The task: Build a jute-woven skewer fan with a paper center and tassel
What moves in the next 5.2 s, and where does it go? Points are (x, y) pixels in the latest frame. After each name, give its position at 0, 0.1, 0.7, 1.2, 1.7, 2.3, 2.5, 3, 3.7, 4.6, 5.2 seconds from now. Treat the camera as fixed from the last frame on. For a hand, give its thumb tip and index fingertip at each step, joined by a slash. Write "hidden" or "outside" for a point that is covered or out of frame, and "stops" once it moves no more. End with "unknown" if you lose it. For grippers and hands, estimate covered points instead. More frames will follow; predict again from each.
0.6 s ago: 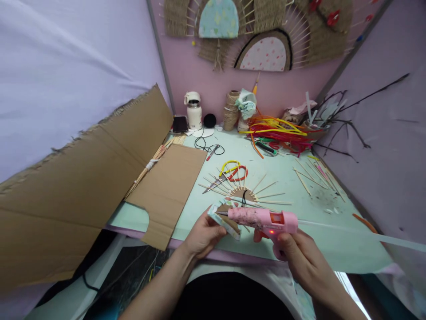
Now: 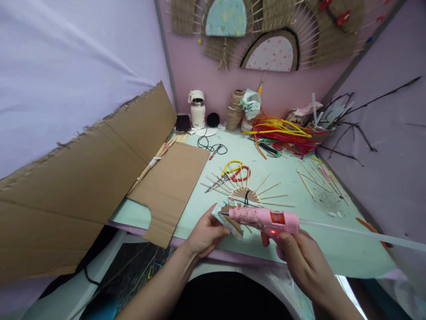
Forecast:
pink hot glue gun: (268, 220) (268, 220) (270, 214) (270, 216) (272, 214) (274, 214) (274, 214) (276, 215) (281, 220) (280, 222) (282, 224)
paper-covered cardboard semicircle: (228, 220) (228, 220) (229, 219) (229, 219) (229, 219) (228, 217) (229, 218) (228, 217) (224, 213) (221, 210) (220, 209)
left hand: (233, 232)/(235, 210) (232, 232)/(235, 209) (233, 232)/(233, 210) (234, 231)/(234, 206) (233, 230)/(232, 207) (233, 230)/(233, 207) (232, 229)/(234, 207) (231, 230)/(231, 207) (229, 227)/(226, 197) (226, 225)/(217, 192) (225, 224)/(215, 191)
right hand: (276, 230)/(266, 247) (276, 230)/(267, 247) (280, 224)/(273, 243) (279, 224)/(272, 243) (279, 224)/(273, 242) (279, 225)/(263, 227) (280, 223)/(265, 228) (283, 222)/(276, 238) (288, 229)/(286, 248) (288, 232)/(273, 235) (289, 232)/(286, 249)

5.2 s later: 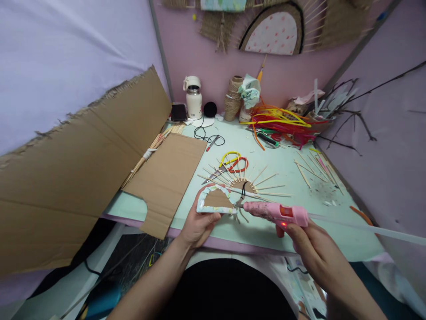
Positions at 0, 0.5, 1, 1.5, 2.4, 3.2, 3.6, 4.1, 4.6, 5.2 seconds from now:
pink hot glue gun: (279, 213) (279, 216) (265, 220) (267, 220) (278, 221) (290, 221) (312, 207) (330, 196) stops
paper-covered cardboard semicircle: (216, 200) (216, 200) (220, 203) (221, 203) (220, 203) (219, 201) (233, 182) (252, 186) stops
left hand: (221, 215)/(212, 182) (222, 215)/(211, 185) (230, 222)/(218, 190) (230, 223)/(219, 190) (227, 221)/(216, 188) (225, 216)/(213, 187) (243, 192)/(228, 168) (243, 186)/(252, 176) (246, 189)/(251, 178) (245, 192)/(249, 178)
right hand: (286, 222)/(282, 237) (287, 224)/(281, 238) (270, 227)/(260, 240) (272, 227)/(266, 243) (284, 226)/(286, 248) (297, 230)/(295, 249) unknown

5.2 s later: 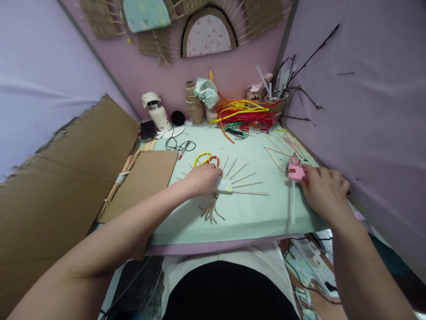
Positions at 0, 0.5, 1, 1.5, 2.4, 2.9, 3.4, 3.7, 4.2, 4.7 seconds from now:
paper-covered cardboard semicircle: (223, 185) (221, 185) (216, 184) stops
left hand: (217, 192)/(220, 177) (210, 188)/(217, 170) (199, 190)/(207, 183) (201, 189)/(206, 185) (197, 189)/(206, 184) (200, 189)/(207, 189) (200, 189)/(207, 188) (201, 190)/(211, 183) (202, 189)/(210, 185) (204, 191)/(210, 187)
right hand: (299, 177)/(303, 167) (301, 175)/(305, 161) (230, 192)/(223, 176) (227, 189)/(220, 177) (227, 191)/(218, 181) (236, 192)/(227, 185) (232, 190)/(225, 184) (233, 188)/(225, 184) stops

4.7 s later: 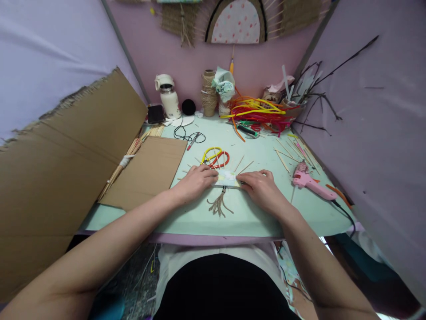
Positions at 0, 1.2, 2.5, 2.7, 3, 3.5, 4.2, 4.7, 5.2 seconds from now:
paper-covered cardboard semicircle: (226, 179) (226, 171) (215, 135) (215, 135) (211, 134) (208, 139) (210, 143) (212, 141) (207, 135)
skewer fan frame with jute tassel: (226, 180) (225, 173) (215, 135) (215, 136) (211, 135) (209, 140) (211, 144) (212, 143) (207, 136)
left hand: (213, 184)/(218, 181) (216, 188)/(210, 184) (209, 131)/(212, 127) (210, 131)/(213, 126) (202, 129)/(206, 129) (199, 133)/(199, 133) (205, 134)/(205, 133) (206, 134)/(206, 134) (201, 133)/(196, 134)
right hand: (244, 184)/(235, 182) (235, 179)/(230, 161) (229, 120)/(227, 129) (230, 121)/(228, 130) (226, 123)/(222, 129) (219, 130)/(219, 134) (217, 133)/(218, 135) (220, 131)/(222, 135) (218, 132)/(219, 137)

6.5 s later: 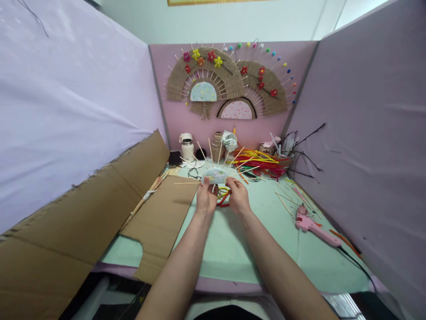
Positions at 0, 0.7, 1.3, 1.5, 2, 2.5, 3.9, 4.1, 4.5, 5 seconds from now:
paper-covered cardboard semicircle: (216, 177) (217, 180) (215, 183) (221, 183) (219, 183) (216, 184) (219, 184) (221, 185) (221, 185) (219, 180)
skewer fan frame with jute tassel: (216, 178) (217, 181) (215, 184) (221, 185) (219, 185) (216, 185) (219, 185) (221, 186) (221, 186) (219, 180)
left hand: (208, 173)/(209, 176) (208, 174)/(211, 172) (205, 178)/(210, 178) (209, 177)/(217, 181) (213, 179)/(217, 182) (210, 177)/(214, 180) (214, 176)/(214, 176) (216, 177)/(216, 177) (216, 177)/(216, 177) (207, 176)/(213, 175)
right hand: (227, 177)/(227, 180) (229, 176)/(225, 179) (225, 178)/(226, 185) (231, 178)/(231, 185) (225, 179)/(229, 189) (223, 180)/(226, 189) (224, 179)/(225, 180) (227, 178)/(228, 180) stops

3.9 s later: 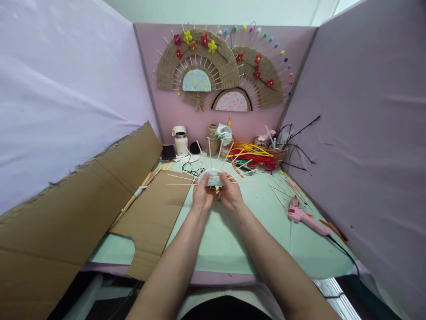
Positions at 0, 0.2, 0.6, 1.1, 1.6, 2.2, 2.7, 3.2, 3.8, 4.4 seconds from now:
paper-covered cardboard semicircle: (213, 179) (215, 179) (215, 179) (213, 174) (215, 174) (212, 173) (213, 172) (205, 168) (223, 199) (208, 239)
skewer fan frame with jute tassel: (213, 180) (215, 180) (215, 180) (213, 175) (215, 175) (212, 174) (213, 173) (205, 169) (223, 200) (208, 237)
left hand: (208, 171)/(208, 171) (210, 172)/(210, 171) (210, 171)/(210, 171) (201, 171)/(206, 169) (206, 171)/(209, 170) (202, 172)/(207, 170) (200, 171)/(208, 171) (195, 169)/(200, 167) (215, 196)/(216, 196) (203, 240)/(200, 236)
right hand: (219, 173)/(219, 175) (221, 173)/(222, 174) (221, 172)/(223, 174) (224, 170)/(223, 173) (227, 170)/(226, 176) (223, 171)/(221, 178) (225, 170)/(223, 177) (206, 187)/(205, 184) (249, 259)/(235, 255) (239, 185)/(234, 185)

